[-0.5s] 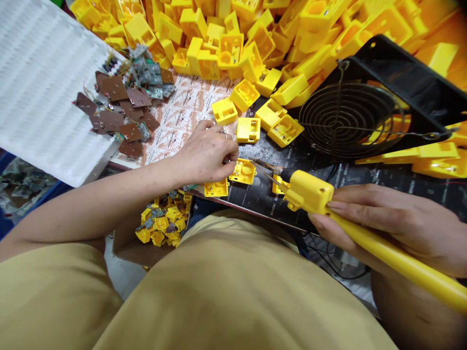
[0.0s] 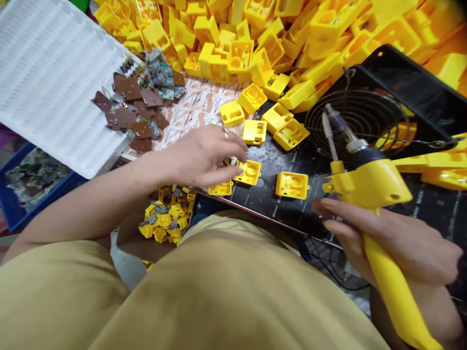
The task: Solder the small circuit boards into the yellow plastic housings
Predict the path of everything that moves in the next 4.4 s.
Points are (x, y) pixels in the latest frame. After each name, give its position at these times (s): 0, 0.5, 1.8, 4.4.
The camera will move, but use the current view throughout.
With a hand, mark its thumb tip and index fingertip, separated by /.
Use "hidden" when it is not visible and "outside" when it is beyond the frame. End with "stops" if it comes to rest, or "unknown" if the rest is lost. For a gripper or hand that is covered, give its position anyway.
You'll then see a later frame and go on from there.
yellow soldering gun: (369, 194) (321, 171) (302, 169) (316, 215)
yellow plastic housing: (292, 185) (280, 185) (269, 183) (279, 187)
yellow plastic housing: (254, 132) (254, 132) (250, 177) (252, 180)
right hand: (317, 219)/(315, 198) (283, 198)/(286, 181) (276, 191)/(283, 164) (311, 228)/(325, 218)

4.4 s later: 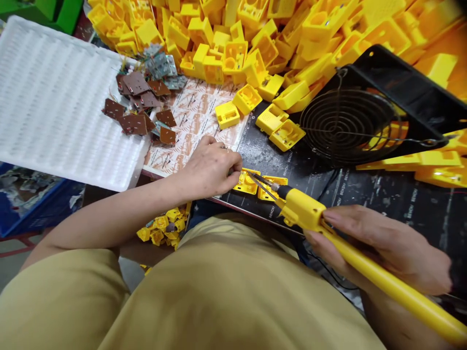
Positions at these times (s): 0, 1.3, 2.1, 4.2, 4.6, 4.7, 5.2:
yellow soldering gun: (312, 216) hidden (309, 224) (329, 177) (293, 173) (283, 169) (290, 173)
yellow plastic housing: (272, 188) (272, 188) (272, 188) (274, 190) (258, 193) (251, 190) (253, 191)
yellow plastic housing: (247, 182) (247, 182) (247, 182) (248, 181) (150, 226) hidden hidden
left hand: (237, 172)/(235, 175) (228, 139)/(219, 145) (235, 179)/(230, 182) (248, 196)/(254, 160) (159, 196)/(174, 174) (159, 156)/(169, 143) unknown

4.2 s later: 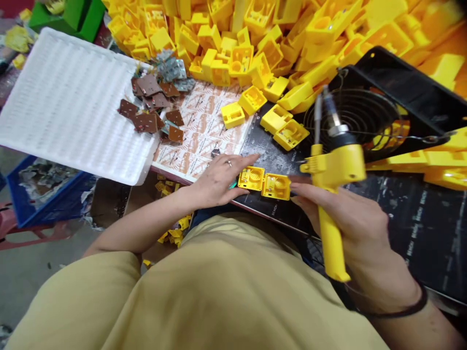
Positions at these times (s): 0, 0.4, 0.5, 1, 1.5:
yellow soldering gun: (332, 175) (297, 171) (286, 167) (293, 171) (302, 163)
yellow plastic housing: (277, 187) (264, 189) (258, 186) (262, 187) (265, 180)
yellow plastic housing: (252, 178) (158, 216) hidden hidden hidden
left hand: (252, 194)/(259, 158) (167, 189)/(181, 169) (168, 152)/(178, 140) unknown
right hand: (297, 205)/(293, 190) (267, 198)/(266, 179) (262, 197)/(260, 179) (265, 198)/(267, 169) (266, 192)/(267, 174)

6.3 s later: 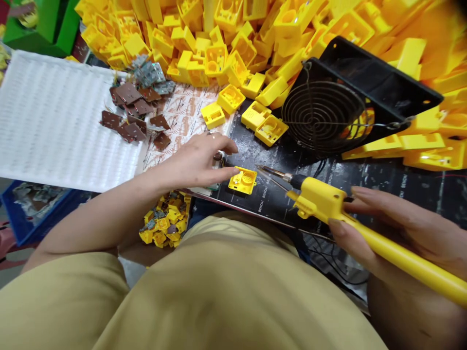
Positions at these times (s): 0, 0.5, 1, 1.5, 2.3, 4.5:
yellow soldering gun: (316, 207) (314, 210) (325, 205) (330, 201) (298, 218) (316, 181)
left hand: (233, 168)/(232, 158) (222, 170)/(224, 171) (218, 159)/(223, 158) (222, 167)/(219, 169) (226, 181)/(226, 180) (226, 181)/(227, 184)

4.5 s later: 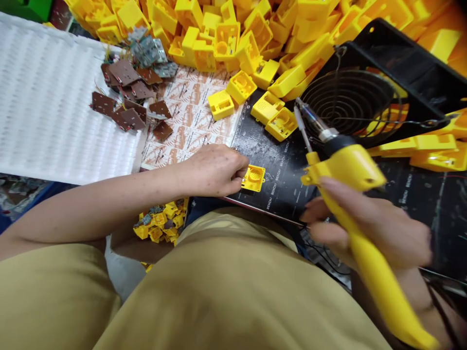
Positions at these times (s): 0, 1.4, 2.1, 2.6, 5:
yellow soldering gun: (347, 180) (315, 144) (266, 121) (307, 119) (327, 203)
yellow plastic housing: (252, 178) (255, 191) stops
yellow plastic housing: (221, 104) (256, 150) (246, 151) (244, 160) (260, 162)
small brown circuit board: hidden hidden (89, 23) (231, 136) hidden
left hand: (235, 177)/(235, 179) (256, 160)/(257, 139) outside/(86, 24) (235, 123)/(227, 119) (242, 161)/(241, 162)
right hand: (312, 216)/(319, 187) (271, 184)/(279, 159) (246, 162)/(243, 139) (253, 168)/(252, 153) (331, 223)/(332, 221)

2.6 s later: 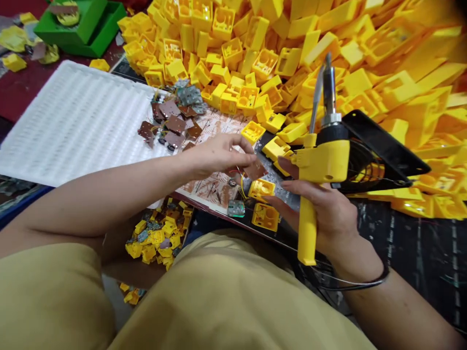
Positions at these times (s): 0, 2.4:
yellow soldering gun: (318, 168) (334, 236)
yellow plastic housing: (262, 191) (271, 192)
left hand: (257, 160)/(253, 157) (257, 189)/(254, 190)
right hand: (270, 198)/(275, 188) (340, 254)/(339, 253)

